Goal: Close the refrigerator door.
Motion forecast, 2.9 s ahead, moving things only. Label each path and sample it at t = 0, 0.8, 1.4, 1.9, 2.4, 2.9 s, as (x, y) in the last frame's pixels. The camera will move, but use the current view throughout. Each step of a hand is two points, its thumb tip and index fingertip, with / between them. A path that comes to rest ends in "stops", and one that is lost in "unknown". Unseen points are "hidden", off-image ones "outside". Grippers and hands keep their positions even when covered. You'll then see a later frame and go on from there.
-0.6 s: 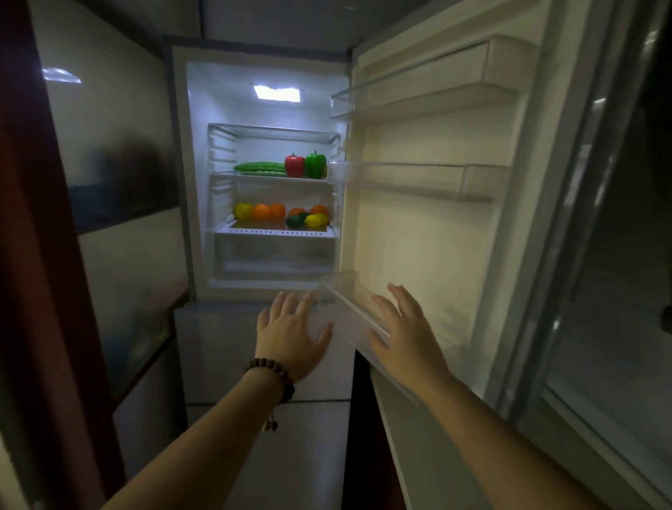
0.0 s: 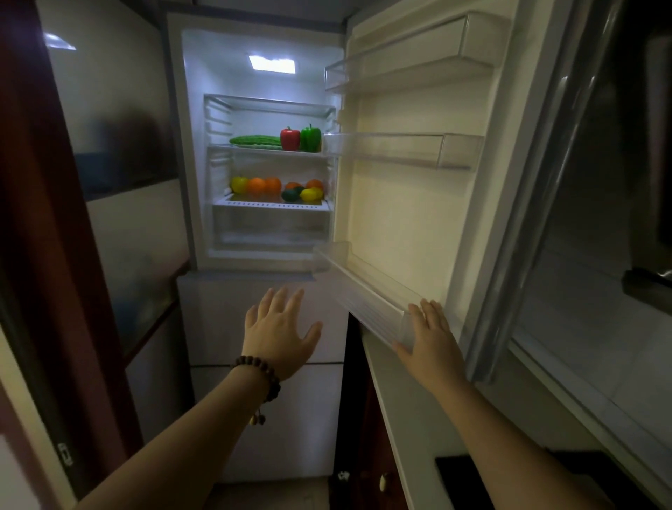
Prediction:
gray refrigerator door: (441, 189) (356, 184) (273, 181) (246, 175) (233, 179) (233, 189)
left hand: (320, 316)/(301, 281) (227, 306)/(197, 267) (169, 296)/(138, 262) (143, 289)/(120, 258) (165, 278)/(146, 254) (176, 275)/(158, 256)
right hand: (394, 337)/(412, 301) (307, 297)/(294, 259) (196, 290)/(198, 278) (168, 273)/(160, 255) (172, 241)/(173, 239) (165, 226)/(165, 222)

